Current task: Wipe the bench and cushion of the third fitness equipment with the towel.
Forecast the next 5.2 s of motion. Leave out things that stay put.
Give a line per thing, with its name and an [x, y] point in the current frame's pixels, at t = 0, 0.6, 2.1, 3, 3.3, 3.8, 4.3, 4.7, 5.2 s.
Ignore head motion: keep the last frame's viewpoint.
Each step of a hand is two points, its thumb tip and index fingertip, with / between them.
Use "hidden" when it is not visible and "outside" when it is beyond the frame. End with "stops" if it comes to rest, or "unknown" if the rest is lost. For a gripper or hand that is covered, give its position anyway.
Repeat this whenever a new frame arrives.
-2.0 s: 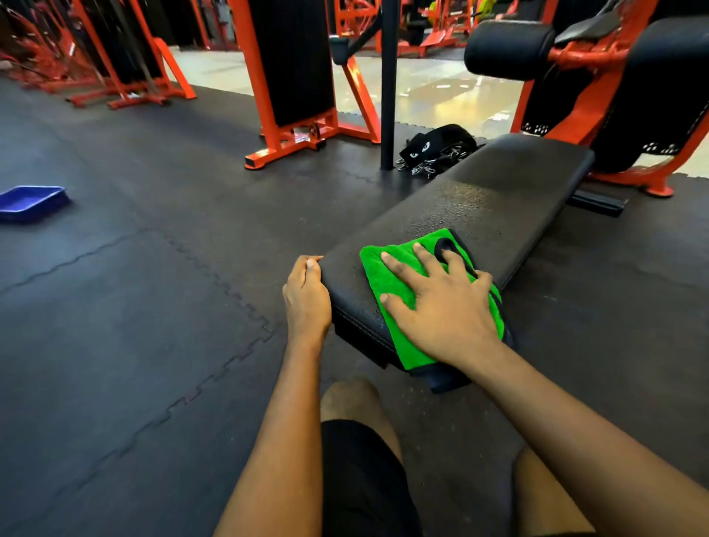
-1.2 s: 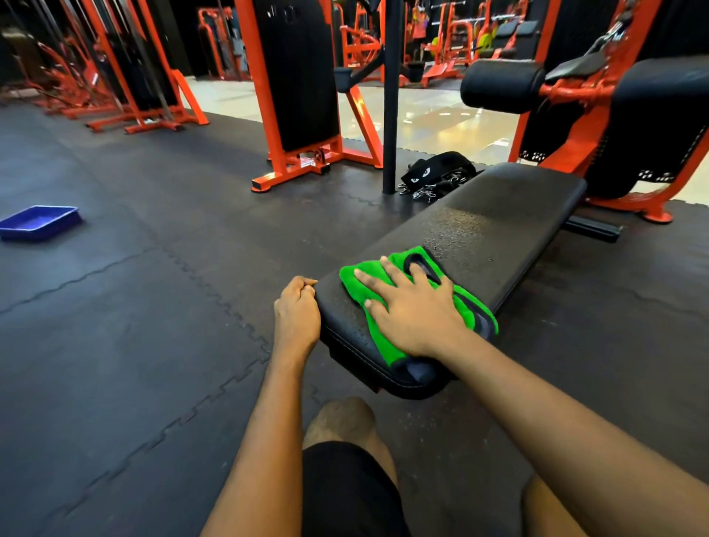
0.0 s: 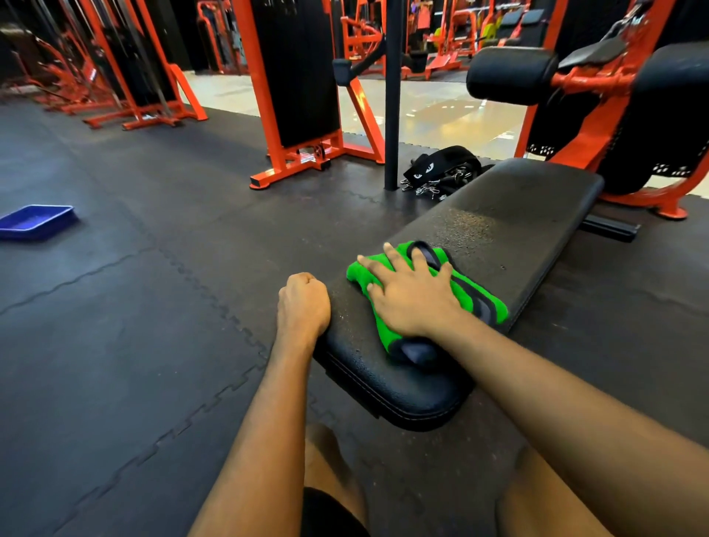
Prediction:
green microfiber towel: [423, 300] [442, 305] [477, 289] [427, 274] [457, 330] [405, 274] [402, 344] [371, 337] [341, 299]
left hand: [308, 288]/[323, 291] [305, 289]/[321, 291] [305, 292]/[320, 298] [305, 292]/[320, 300] [304, 293]/[319, 296] [305, 294]/[322, 291] [351, 246]/[344, 251] [381, 321]/[346, 281] [362, 282]/[353, 255]
right hand: [368, 278]/[360, 249] [401, 282]/[393, 250] [441, 269]/[439, 244] [391, 268]/[380, 243] [431, 303]/[422, 268] [369, 268]/[360, 244] [525, 269]/[534, 274] [521, 299]/[504, 331] [525, 300]/[514, 330]

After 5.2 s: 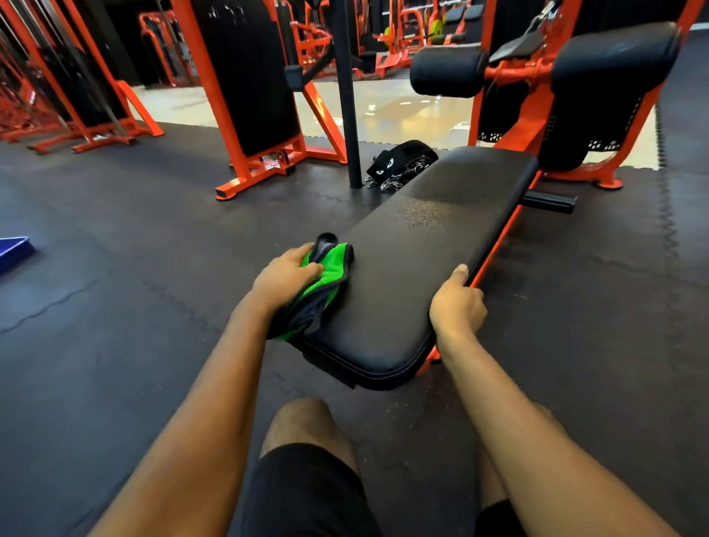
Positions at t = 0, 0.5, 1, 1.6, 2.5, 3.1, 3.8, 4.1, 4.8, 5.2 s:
green microfiber towel: [310, 288] [317, 308] [307, 286] [313, 281] [337, 323] [323, 287] [328, 311] [361, 269] [400, 304] [424, 287]
left hand: [326, 270]/[317, 247] [361, 302]/[350, 267] [337, 285]/[341, 252] [322, 267]/[315, 247] [374, 315]/[371, 287] [350, 274]/[344, 254] [286, 251]/[301, 254] [304, 263]/[310, 280] [310, 253]/[306, 257] [325, 239]/[318, 251]
right hand: [469, 268]/[466, 297] [467, 268]/[462, 299] [467, 269]/[465, 299] [468, 269]/[464, 298] [468, 270]/[464, 298] [468, 271]/[464, 300] [321, 266]/[358, 237] [330, 253]/[347, 224] [378, 291]/[380, 260] [408, 260]/[421, 232]

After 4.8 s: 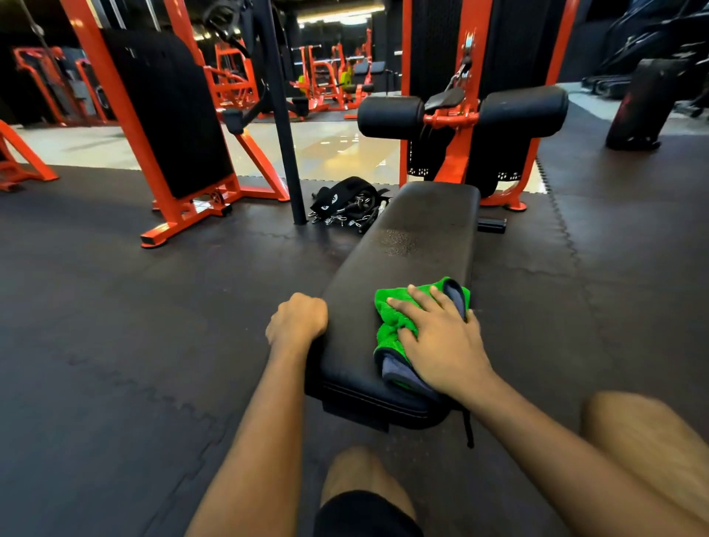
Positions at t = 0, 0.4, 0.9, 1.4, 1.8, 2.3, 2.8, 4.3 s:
green microfiber towel: [423, 334] [433, 314] [431, 295] [376, 266] [377, 260] [395, 265] [382, 249] [415, 235]
left hand: [312, 296]/[303, 300] [325, 279]/[312, 292] [325, 270]/[308, 290] [322, 270]/[300, 291] [324, 272]/[297, 293] [323, 275]/[298, 292] [344, 242]/[326, 255] [347, 242]/[332, 255]
right hand: [400, 325]/[393, 294] [415, 291]/[420, 262] [408, 286]/[401, 261] [352, 262]/[334, 252] [372, 262]/[353, 258] [382, 262]/[360, 246] [370, 240]/[353, 228] [407, 230]/[391, 216]

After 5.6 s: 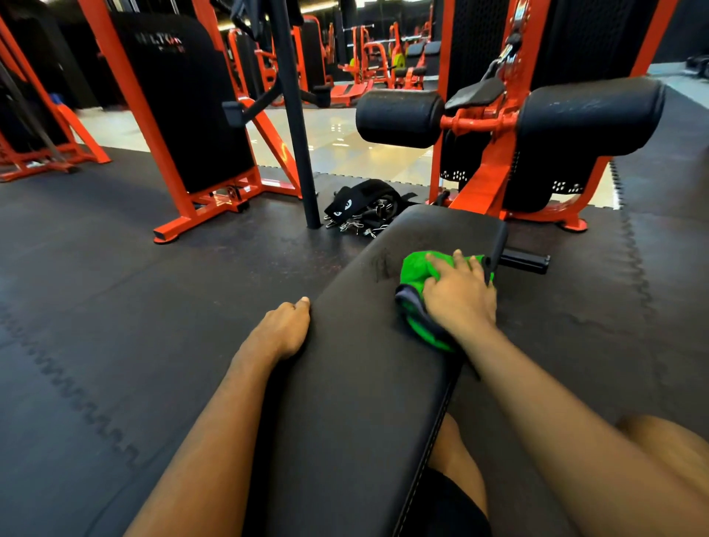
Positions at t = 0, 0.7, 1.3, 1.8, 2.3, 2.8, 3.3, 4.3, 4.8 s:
green microfiber towel: [443, 297] [411, 282] [375, 274] [371, 252] [448, 294] [443, 289] [477, 237] [436, 243] [439, 215]
left hand: [303, 295]/[291, 305] [296, 300]/[300, 321] [291, 300]/[298, 319] [299, 302]/[302, 321] [297, 302]/[299, 323] [345, 256]/[339, 266] [352, 249]/[341, 264] [346, 252]/[332, 267] [349, 252]/[339, 269]
right hand: [434, 278]/[433, 253] [396, 274]/[385, 249] [353, 271]/[340, 256] [354, 250]/[347, 249] [440, 284]/[425, 264] [421, 273]/[431, 247] [466, 224]/[466, 208] [422, 236]/[408, 228] [424, 204]/[413, 199]

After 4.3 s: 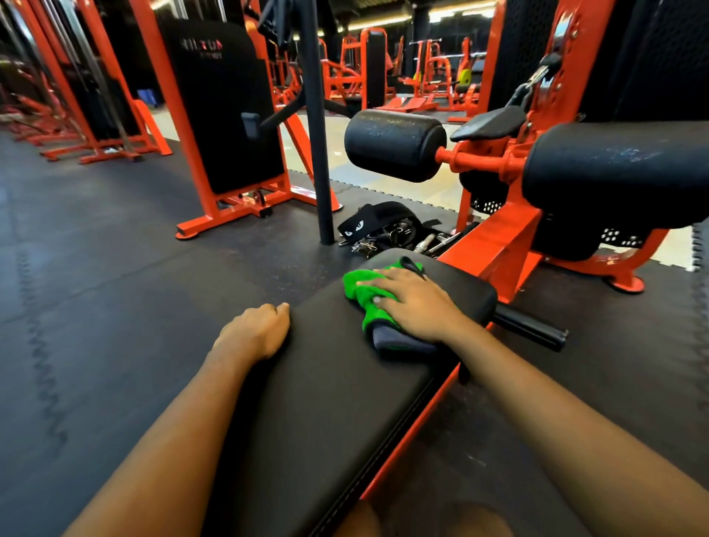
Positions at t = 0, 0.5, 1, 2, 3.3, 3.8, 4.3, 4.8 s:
green microfiber towel: [393, 307] [418, 265] [396, 332] [449, 301] [382, 267] [447, 273] [407, 308] [410, 260]
left hand: [278, 302]/[269, 313] [283, 302]/[279, 317] [262, 313]/[249, 323] [245, 322]/[237, 331] [283, 297]/[277, 312] [280, 298]/[277, 315] stops
right hand: [375, 296]/[363, 282] [400, 250]/[392, 241] [383, 322]/[370, 303] [435, 278]/[437, 265] [361, 260]/[353, 258] [431, 252]/[433, 246] [396, 293]/[385, 278] [396, 247]/[395, 249]

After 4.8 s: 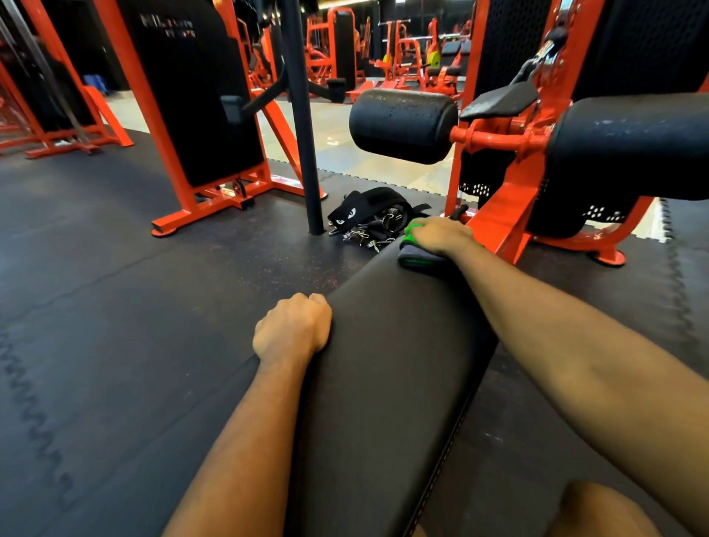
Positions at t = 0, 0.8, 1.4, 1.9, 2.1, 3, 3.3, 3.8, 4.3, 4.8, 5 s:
green microfiber towel: [428, 245] [479, 302] [408, 244] [401, 252] [386, 277] [407, 263] [381, 289] [359, 285] [346, 309] [410, 281] [392, 358]
left hand: [306, 296]/[303, 310] [305, 300]/[303, 311] [304, 297]/[303, 316] [303, 298]/[302, 312] [304, 298]/[301, 310] [281, 318]/[271, 325] [253, 345]/[246, 349] [238, 362]/[221, 378] [229, 368]/[223, 386] [234, 372]/[227, 382] [238, 376]/[228, 382]
right hand: [414, 232]/[411, 234] [470, 281]/[468, 262] [388, 230]/[384, 232] [383, 243]/[378, 248] [363, 269]/[352, 267] [392, 251]/[382, 242] [364, 275]/[346, 268] [343, 274]/[340, 276] [314, 308]/[307, 301] [397, 273]/[401, 268] [374, 347]/[381, 335]

